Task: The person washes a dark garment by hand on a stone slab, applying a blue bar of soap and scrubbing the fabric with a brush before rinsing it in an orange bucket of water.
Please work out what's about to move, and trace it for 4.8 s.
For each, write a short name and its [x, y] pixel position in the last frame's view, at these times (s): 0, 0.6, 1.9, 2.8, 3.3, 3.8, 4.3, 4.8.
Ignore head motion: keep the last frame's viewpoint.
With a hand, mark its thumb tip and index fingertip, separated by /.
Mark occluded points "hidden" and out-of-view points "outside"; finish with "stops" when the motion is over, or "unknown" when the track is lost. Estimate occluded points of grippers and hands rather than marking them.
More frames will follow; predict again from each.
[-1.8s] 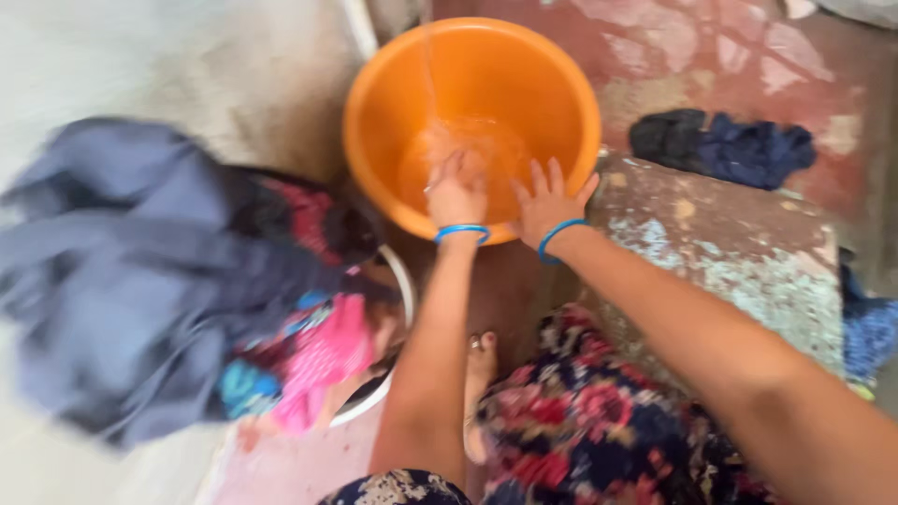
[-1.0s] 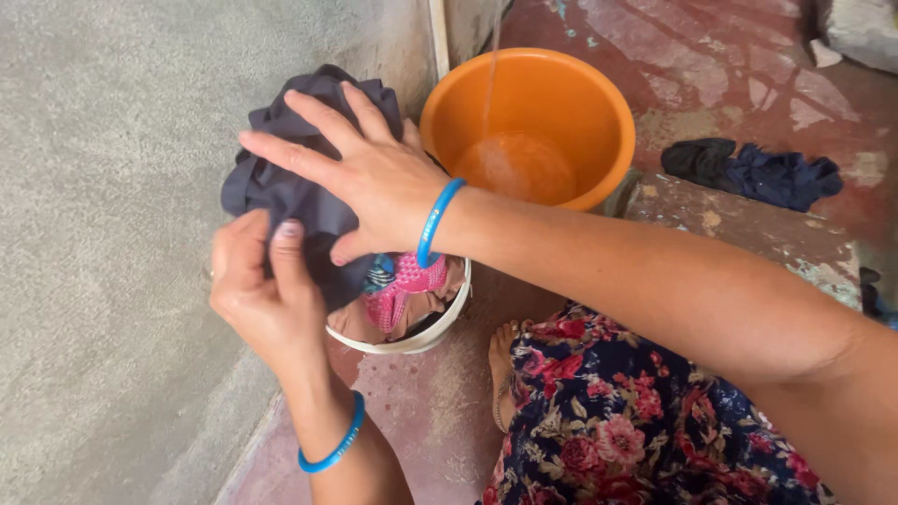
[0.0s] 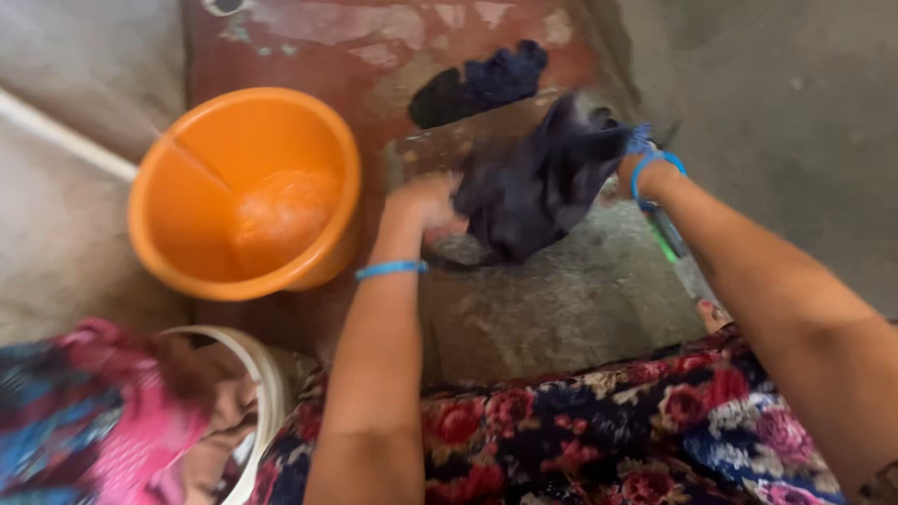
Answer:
dark garment with straps: [536, 189] [523, 217] [519, 219] [519, 219] [515, 211] [517, 227] [520, 97] [527, 181]
left hand: [463, 225]/[448, 201] [505, 244]/[499, 208] [301, 271]/[291, 277] [382, 311]/[378, 292] [483, 211]/[479, 207] [501, 229]/[487, 208] [436, 119]/[429, 102] [473, 178]/[459, 167]
right hand: [585, 191]/[579, 167] [555, 270]/[528, 218] [782, 250]/[777, 248] [631, 266]/[611, 230] [543, 253]/[526, 230] [527, 208]/[523, 170] [594, 66]/[592, 64] [574, 241]/[561, 221]

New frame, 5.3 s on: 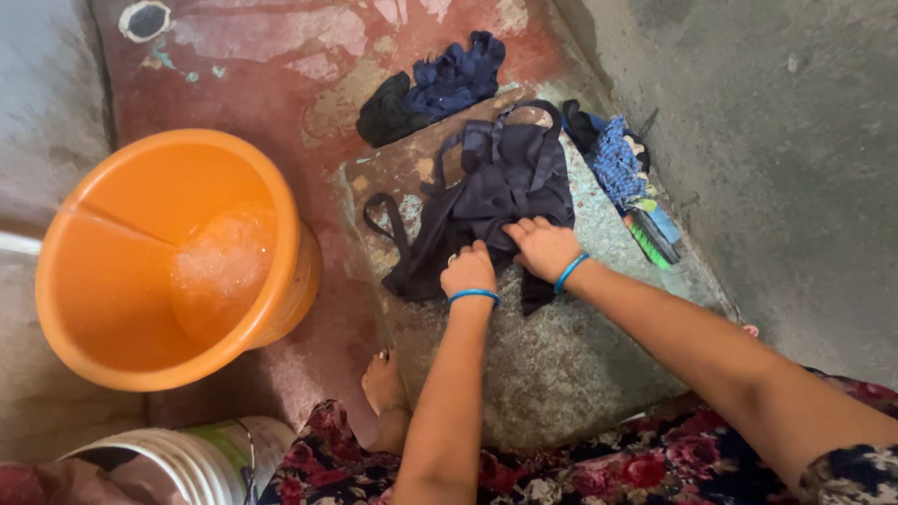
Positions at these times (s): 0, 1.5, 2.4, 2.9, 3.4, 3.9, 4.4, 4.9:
dark garment with straps: [491, 196] [466, 188] [485, 209] [461, 159] [478, 93] [477, 197] [476, 183] [472, 189]
left hand: [483, 254]/[476, 249] [420, 122]/[402, 107] [469, 264]/[440, 250] [307, 117]/[321, 126] [309, 100]/[310, 100] [369, 228]/[366, 232] [472, 244]/[453, 233] [469, 272]/[466, 246]
right hand: [515, 258]/[509, 229] [456, 220]/[455, 197] [550, 244]/[568, 197] [611, 64]/[576, 73] [749, 26]/[710, 8] [565, 200]/[571, 180] [559, 195]/[552, 190] [608, 231]/[666, 191]

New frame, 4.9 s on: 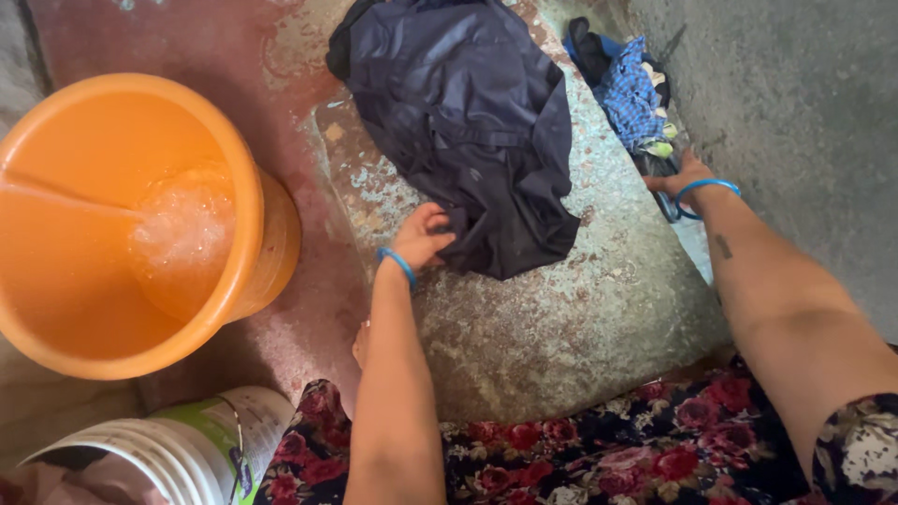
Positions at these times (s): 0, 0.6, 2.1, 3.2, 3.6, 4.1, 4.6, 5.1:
dark garment with straps: [463, 133] [464, 132] [488, 134] [481, 72] [456, 123] [452, 99] [472, 100] [476, 117]
blue soap bar: hidden [668, 148] [576, 131] [627, 129] [583, 130] [586, 69] [539, 206] [556, 141]
left hand: [463, 228]/[459, 199] [467, 223]/[467, 213] [421, 238]/[397, 205] [389, 75]/[359, 25] [403, 185]/[365, 190] [395, 215]/[398, 201] [456, 217]/[448, 194] [550, 275]/[517, 212]
right hand: [616, 176]/[685, 126] [633, 150]/[662, 146] [575, 86]/[558, 61] [624, 70]/[605, 107] [568, 146]/[560, 124] [553, 53]/[576, 37] [524, 237]/[514, 222] [538, 97]/[523, 116]

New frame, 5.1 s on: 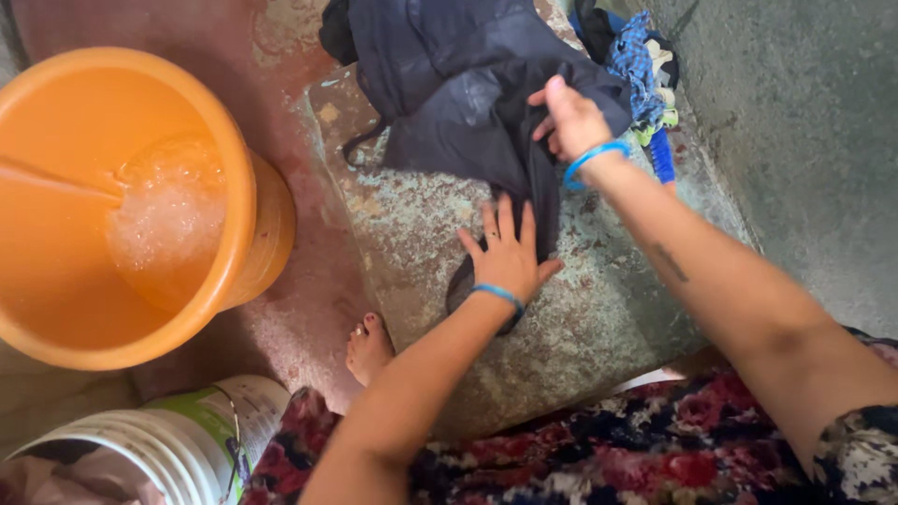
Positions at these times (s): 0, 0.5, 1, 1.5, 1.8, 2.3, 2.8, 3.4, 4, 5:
dark garment with straps: [477, 98] [471, 93] [467, 98] [480, 91] [481, 89] [474, 86] [480, 85] [475, 97] [498, 132] [483, 157]
blue soap bar: [561, 123] [476, 147] [475, 121] [452, 141] [464, 129] [486, 108] [490, 129] [520, 166] [471, 187] [483, 99]
left hand: [551, 262]/[518, 198] [501, 290]/[496, 271] [501, 297]/[499, 279] [504, 295]/[501, 274] [505, 290]/[501, 273] [506, 291]/[501, 272] [503, 289]/[498, 272] [486, 228]/[463, 173] [498, 286]/[514, 248] [515, 295]/[521, 246]
right hand: [542, 77]/[526, 98] [462, 161]/[455, 115] [444, 144]/[434, 101] [420, 192]/[410, 151] [437, 145]/[427, 106] [489, 126]/[467, 88] [474, 159]/[478, 131] [511, 179]/[503, 139] [469, 183]/[457, 157] [462, 148]/[453, 118]

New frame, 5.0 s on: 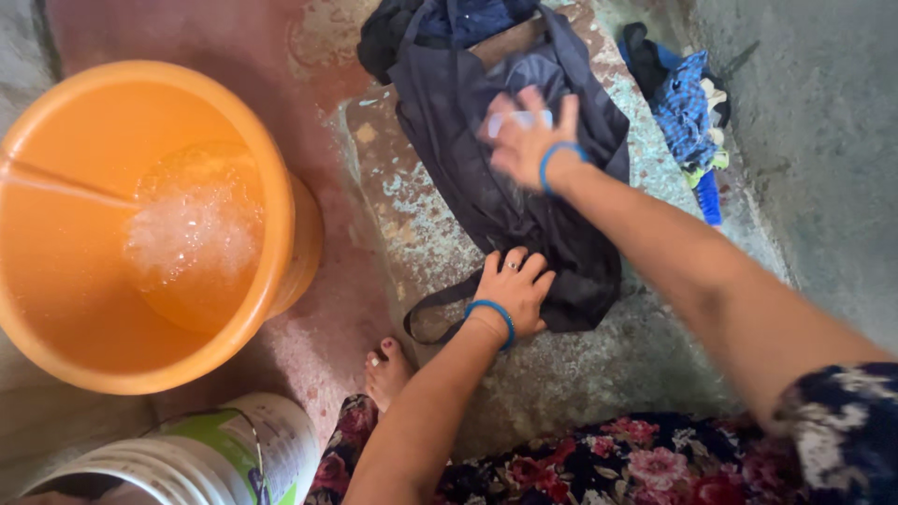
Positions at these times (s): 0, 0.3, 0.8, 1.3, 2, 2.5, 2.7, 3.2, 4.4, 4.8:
dark garment with straps: [516, 182] [525, 176] [513, 177] [523, 156] [520, 176] [521, 162] [514, 152] [528, 176] [485, 137] [487, 147]
blue soap bar: [519, 123] [510, 136] [543, 111] [512, 219] [508, 158] [588, 131] [570, 154] [523, 139] [586, 180] [495, 176]
left hand: [542, 325]/[551, 276] [544, 324]/[553, 274] [554, 336]/[560, 270] [551, 333]/[568, 284] [549, 322]/[558, 282] [565, 228]/[516, 162] [576, 230]/[544, 158] [555, 256]/[557, 231] [492, 186]/[485, 157] [539, 242]/[517, 205]
right hand: [495, 172]/[487, 140] [480, 205]/[459, 175] [514, 128]/[547, 56] [511, 231]/[484, 184] [505, 179]/[498, 160] [577, 138]/[573, 107] [570, 164]/[554, 133] [512, 156]/[510, 131] [575, 204]/[545, 180] [478, 187]/[469, 163]

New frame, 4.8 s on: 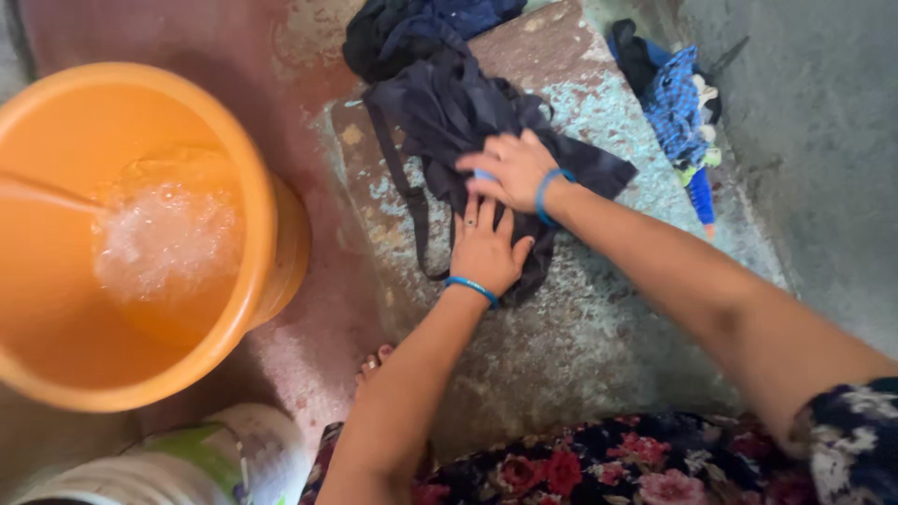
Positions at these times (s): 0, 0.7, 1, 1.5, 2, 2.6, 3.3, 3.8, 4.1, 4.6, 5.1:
dark garment with straps: [477, 147] [484, 171] [520, 178] [535, 191] [536, 200] [538, 191] [516, 185] [516, 174] [523, 181] [515, 175] [515, 175]
blue soap bar: [485, 177] [476, 141] [560, 175] [508, 110] [496, 151] [538, 156] [515, 181] [552, 286] [592, 315] [592, 315] hidden
oval scrub brush with colored bristles: [700, 195] [700, 195] [700, 195] [700, 195] [700, 195] [700, 195] [700, 195] [700, 195] [721, 200] [751, 208] [507, 185]
left hand: [532, 244]/[509, 207] [507, 206]/[494, 200] [550, 195]/[524, 149] [558, 231]/[540, 198] [553, 229]/[538, 195] [552, 220]/[531, 183] [534, 233]/[502, 191] [533, 211]/[500, 166] [528, 215]/[497, 172] [590, 221]/[581, 171] [504, 167]/[502, 167]
right hand: [468, 188]/[459, 164] [468, 156]/[449, 130] [545, 175]/[543, 152] [479, 130]/[479, 119] [474, 159]/[473, 113] [521, 163]/[518, 136] [491, 190]/[494, 146] [525, 296]/[546, 282] [660, 163]/[668, 155] [705, 198]/[695, 168] [554, 314]/[543, 259]

